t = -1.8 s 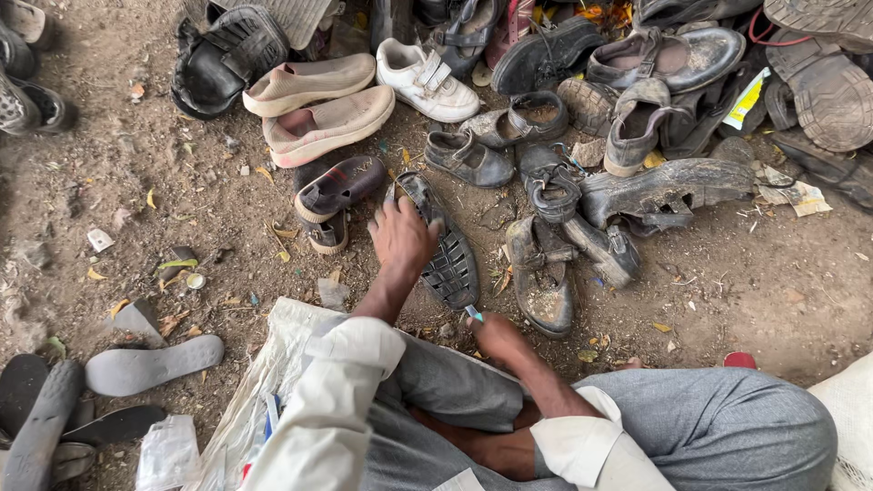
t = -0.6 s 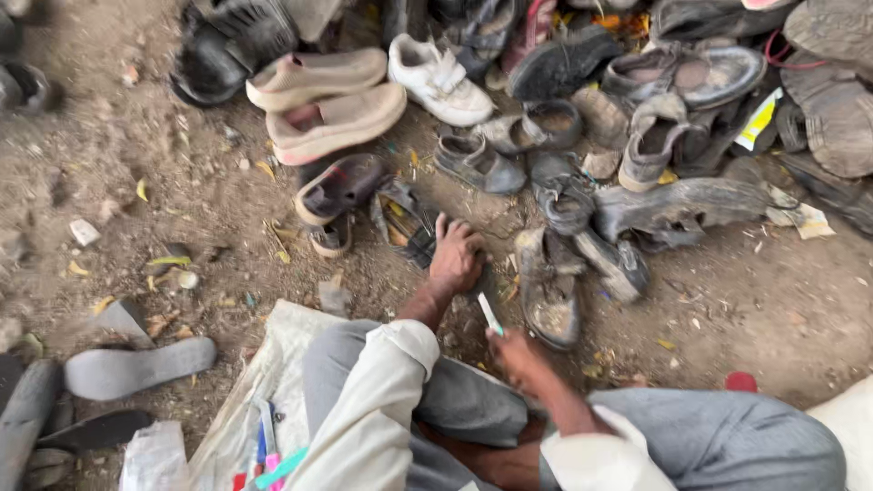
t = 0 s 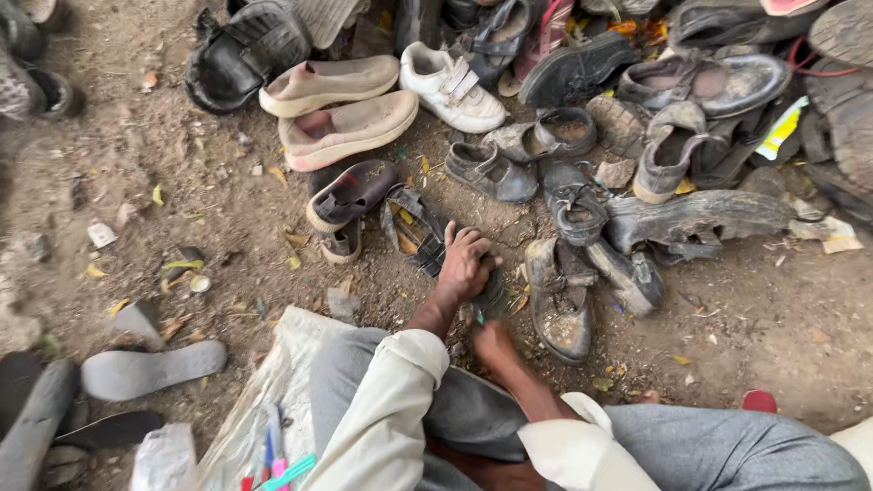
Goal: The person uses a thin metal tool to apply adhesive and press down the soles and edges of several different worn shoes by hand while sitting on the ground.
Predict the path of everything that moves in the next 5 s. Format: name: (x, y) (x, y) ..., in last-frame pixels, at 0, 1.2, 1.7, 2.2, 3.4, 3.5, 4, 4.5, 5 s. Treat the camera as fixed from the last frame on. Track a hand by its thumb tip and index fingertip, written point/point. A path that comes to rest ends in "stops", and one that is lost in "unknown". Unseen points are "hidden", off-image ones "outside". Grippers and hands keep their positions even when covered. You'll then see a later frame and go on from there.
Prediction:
knife with teal handle: (480, 318) (506, 315) (603, 342) (565, 316) (531, 327) (529, 325) (534, 318) (623, 279) (652, 282)
black woven sandal with brown sole: (436, 250) (454, 261) (455, 247) (228, 60) (277, 112) (315, 178) hidden hidden hidden
dusty grey strap shoe: (559, 300) (559, 300) (559, 300) (559, 300) (559, 300) (559, 300) (559, 300) (556, 282) (562, 299)
left hand: (500, 260)/(494, 255) (339, 325)/(335, 319) (446, 249)/(430, 256) (234, 99)/(221, 107) (273, 160)/(273, 146) (292, 214)/(299, 195) (267, 145)/(246, 128) (536, 282)/(523, 261) (545, 279)/(569, 254)
right hand: (471, 335)/(475, 356) (507, 330)/(513, 333) (601, 358)/(604, 361) (565, 332)/(571, 335) (531, 340)/(538, 335) (529, 339)/(535, 336) (533, 334)/(542, 329) (608, 294)/(610, 301) (635, 291)/(625, 305)

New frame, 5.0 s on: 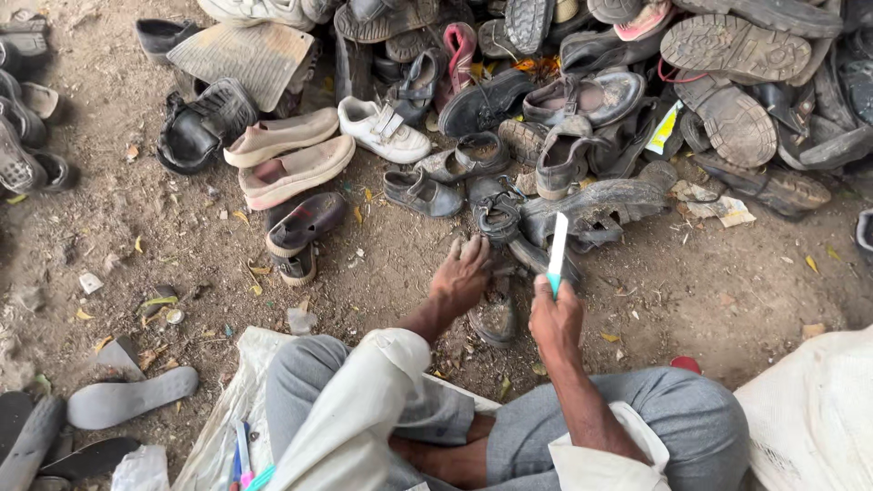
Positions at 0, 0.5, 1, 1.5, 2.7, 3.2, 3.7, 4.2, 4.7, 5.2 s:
knife with teal handle: (555, 267) (496, 302) (472, 302) (475, 308) (487, 321) (470, 309) (461, 323) (462, 315) (462, 339) (462, 314)
dusty grey strap shoe: (495, 297) (457, 274) (459, 268) (463, 272) (467, 264) (468, 267) (471, 267) (466, 262) (462, 261) (446, 248)
left hand: (473, 279)/(494, 255) (449, 304)/(424, 288) (454, 296)/(437, 282) (446, 293)/(438, 281) (457, 290)/(444, 290) (456, 289)/(445, 289) (454, 287)/(442, 288) (454, 281)/(446, 284) (454, 283)/(440, 279) (451, 294)/(442, 283)
right hand: (541, 277)/(536, 291) (497, 316)/(503, 318) (475, 312)/(483, 315) (476, 318)/(485, 323) (488, 332)/(487, 347) (468, 316)/(465, 334) (456, 330)/(452, 337) (457, 329)/(453, 331) (460, 330)/(456, 333) (464, 315)/(455, 308)

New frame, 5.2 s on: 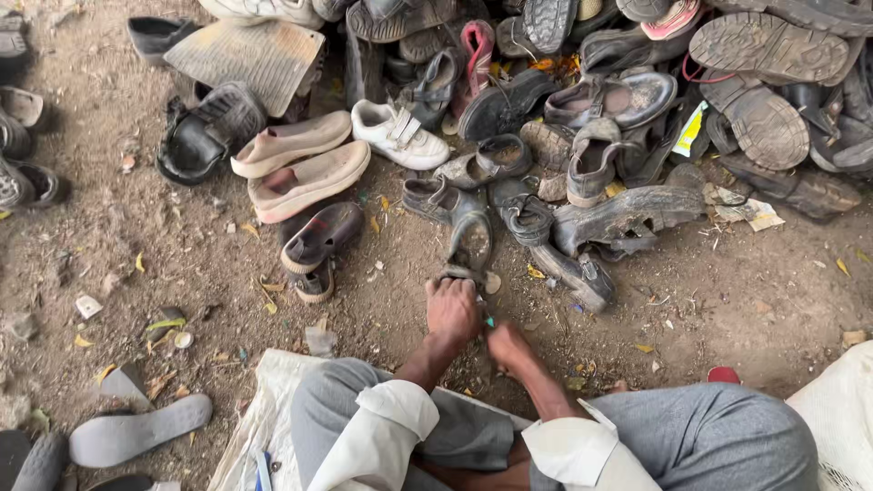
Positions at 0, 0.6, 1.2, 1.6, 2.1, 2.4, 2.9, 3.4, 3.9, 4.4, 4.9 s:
knife with teal handle: (488, 321) (483, 335) (480, 318) (477, 323) (474, 349) (483, 329) (484, 333) (493, 331) (492, 328) (492, 321) (499, 319)
dusty grey strap shoe: (468, 252) (469, 249) (463, 246) (464, 249) (471, 255) (471, 257) (475, 259) (469, 259) (472, 255) (453, 258) (443, 271)
left hand: (477, 300)/(467, 290) (467, 280)/(463, 285) (472, 275)/(465, 287) (472, 277)/(467, 283) (470, 279)/(465, 277) (476, 287)/(474, 292) (479, 303)/(472, 301) (490, 303)/(485, 301) (499, 299)/(492, 296) (495, 282)/(484, 290) (496, 296)/(480, 302)
right hand: (491, 323)/(481, 315) (476, 341)/(473, 352) (476, 325)/(473, 343) (478, 339)/(475, 351) (470, 356)/(464, 356) (477, 341)/(470, 344) (478, 339)/(473, 348) (486, 337)/(483, 348) (486, 338)/(481, 347) (486, 329)/(477, 336) (496, 323)/(490, 339)

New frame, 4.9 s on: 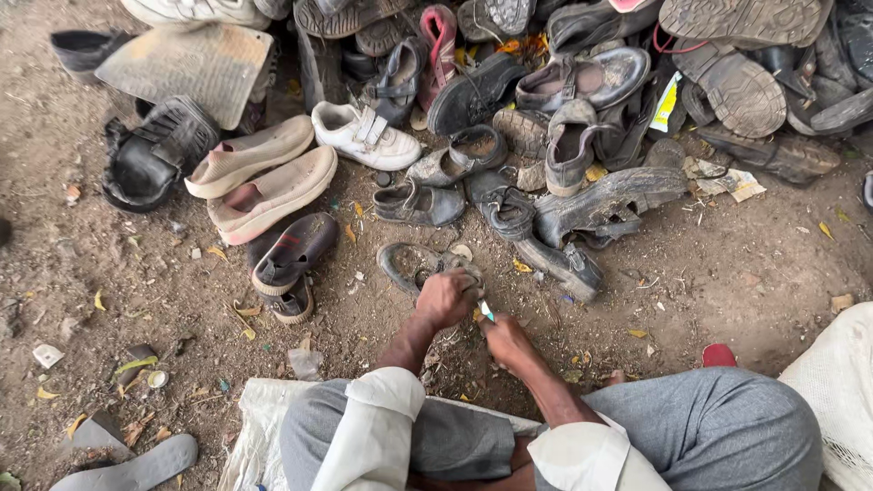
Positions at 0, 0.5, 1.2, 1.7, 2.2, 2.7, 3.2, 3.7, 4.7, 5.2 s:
knife with teal handle: (488, 314) (489, 315) (477, 311) (482, 302) (475, 296) (472, 304) (470, 329) (466, 322) (466, 331) (467, 316)
dusty grey strap shoe: (427, 271) (429, 272) (423, 280) (429, 304) (434, 295) (437, 292) (436, 294) (438, 295) (436, 281) (437, 274)
left hand: (483, 291)/(467, 298) (482, 283)/(475, 286) (476, 277)/(471, 280) (474, 297)/(454, 270) (453, 280)/(450, 270) (451, 275)/(447, 266) (445, 272)/(444, 266) (446, 276)/(445, 268) (448, 288)/(418, 274) (450, 298)/(428, 276)
right hand: (485, 318)/(481, 334) (483, 319)/(479, 334) (471, 323)/(469, 325) (492, 319)/(488, 321) (470, 303)/(476, 316) (468, 315)/(473, 332) (465, 339)/(468, 347) (459, 327)/(465, 334) (461, 341)/(470, 355) (468, 324)/(475, 335)

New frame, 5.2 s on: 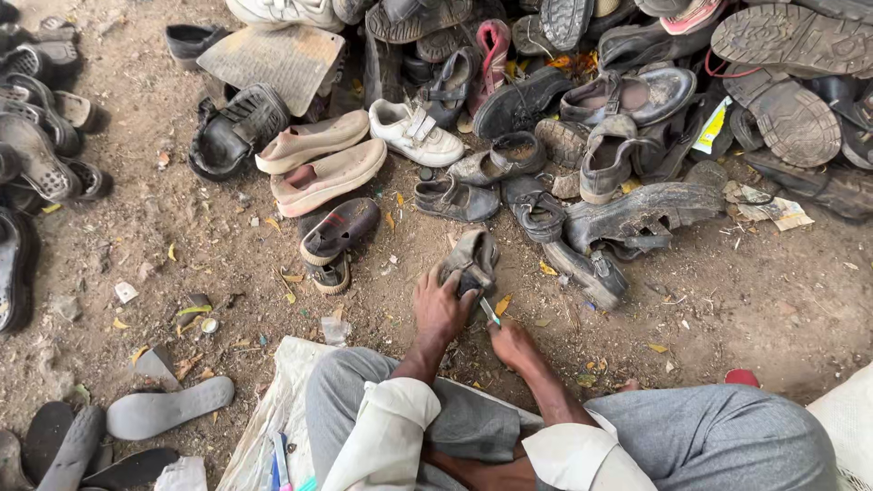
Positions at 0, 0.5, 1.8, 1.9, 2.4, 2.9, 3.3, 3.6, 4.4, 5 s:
knife with teal handle: (492, 316) (490, 314) (489, 304) (488, 308) (484, 319) (473, 347) (469, 356) (482, 344) (505, 325) (493, 347)
dusty grey strap shoe: (468, 271) (461, 285) (471, 270) (473, 276) (472, 272) (466, 268) (466, 269) (465, 268) (438, 298) (439, 293)
dark insole: (471, 282) (313, 271) hidden hidden hidden hidden hidden hidden hidden hidden
left hand: (477, 292)/(458, 269) (280, 286)/(285, 277) (468, 292)/(466, 292) (467, 292)/(464, 293) (468, 290)/(463, 283) (467, 282)/(465, 284) (461, 274)/(459, 276) (466, 275)/(457, 267) (479, 293)/(468, 284) (479, 284)/(476, 280)
right hand: (493, 324)/(499, 336) (488, 318)/(497, 327) (486, 308)/(488, 320) (487, 313)/(489, 326) (480, 321)/(483, 333) (472, 352)/(464, 363) (466, 361)/(461, 382) (479, 353)/(485, 347) (506, 339)/(517, 357) (488, 354)/(497, 366)

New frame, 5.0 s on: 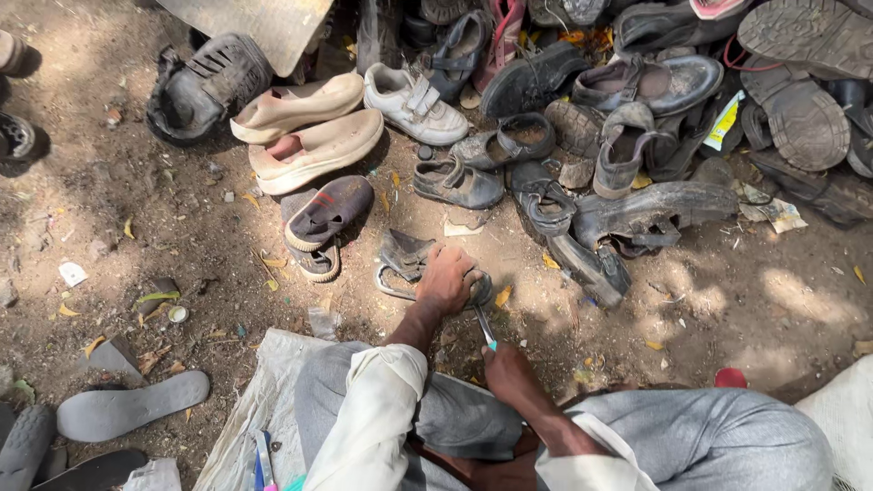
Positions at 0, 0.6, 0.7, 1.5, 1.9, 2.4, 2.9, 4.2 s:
knife with teal handle: (488, 337) (485, 310) (486, 306) (481, 318) (483, 321) (476, 311) (476, 328) (488, 289)
dusty grey strap shoe: (431, 278) (429, 276) (421, 280) (425, 282) (429, 281) (444, 313) (447, 309) (445, 291)
left hand: (479, 274)/(475, 269) (467, 241)/(458, 239) (488, 264)/(465, 244) (493, 265)/(472, 244) (493, 256)/(470, 239) (479, 258)/(450, 244) (483, 262)/(454, 246) (173, 425)/(168, 416)
right hand: (484, 344)/(492, 355) (485, 317)/(487, 325) (487, 313)/(493, 322) (479, 327)/(485, 348) (479, 329)/(481, 346) (480, 316)/(478, 339) (477, 336)/(483, 356) (497, 308)/(501, 288)

